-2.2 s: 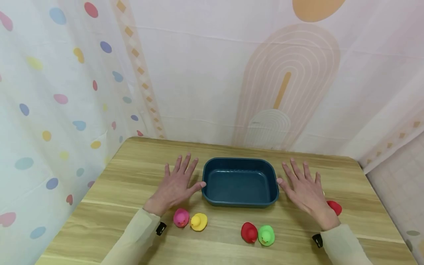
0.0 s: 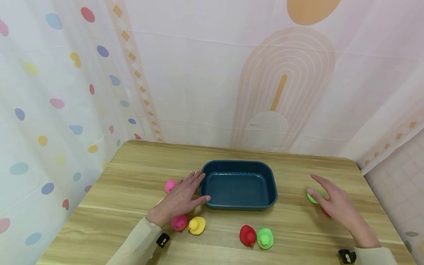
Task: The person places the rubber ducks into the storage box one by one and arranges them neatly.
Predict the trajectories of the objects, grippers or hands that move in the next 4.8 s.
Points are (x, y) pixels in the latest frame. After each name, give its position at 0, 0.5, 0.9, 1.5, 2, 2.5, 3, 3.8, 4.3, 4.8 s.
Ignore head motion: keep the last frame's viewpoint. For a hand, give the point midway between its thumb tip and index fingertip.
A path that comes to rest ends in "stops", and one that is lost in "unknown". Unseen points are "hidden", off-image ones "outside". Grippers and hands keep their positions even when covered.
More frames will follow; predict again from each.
green rubber duck: (315, 196) (315, 196) (315, 195) (314, 192) (310, 187) (302, 184) (292, 181) (274, 178) (266, 176) hidden
right hand: (298, 182) (303, 189) (303, 193) (304, 191) (300, 184) (293, 181) (283, 178) (266, 176) (255, 175) unknown

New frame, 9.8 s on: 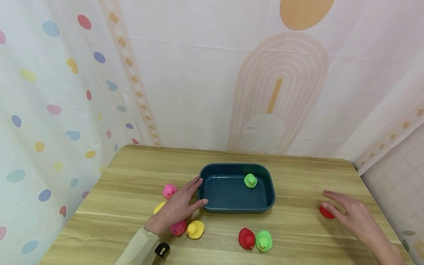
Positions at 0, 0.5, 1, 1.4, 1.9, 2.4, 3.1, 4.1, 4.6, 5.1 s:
red rubber duck: (327, 211) (327, 211) (329, 211) (329, 212) (328, 212) (322, 206) (307, 197) (282, 187) (265, 183) (251, 179)
right hand: (310, 199) (312, 203) (313, 204) (313, 207) (314, 208) (310, 205) (297, 196) (271, 186) (255, 182) (242, 178)

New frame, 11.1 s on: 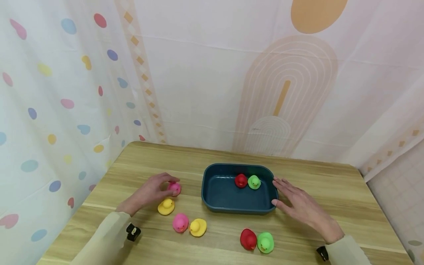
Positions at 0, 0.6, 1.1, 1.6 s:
pink rubber duck: (174, 188) (175, 189) (178, 186) (185, 184)

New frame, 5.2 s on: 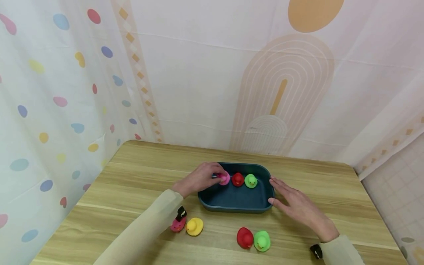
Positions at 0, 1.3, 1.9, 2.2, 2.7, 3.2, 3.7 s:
left hand: (216, 178) (218, 178) (219, 177) (218, 175) (208, 176) (193, 181) (183, 185)

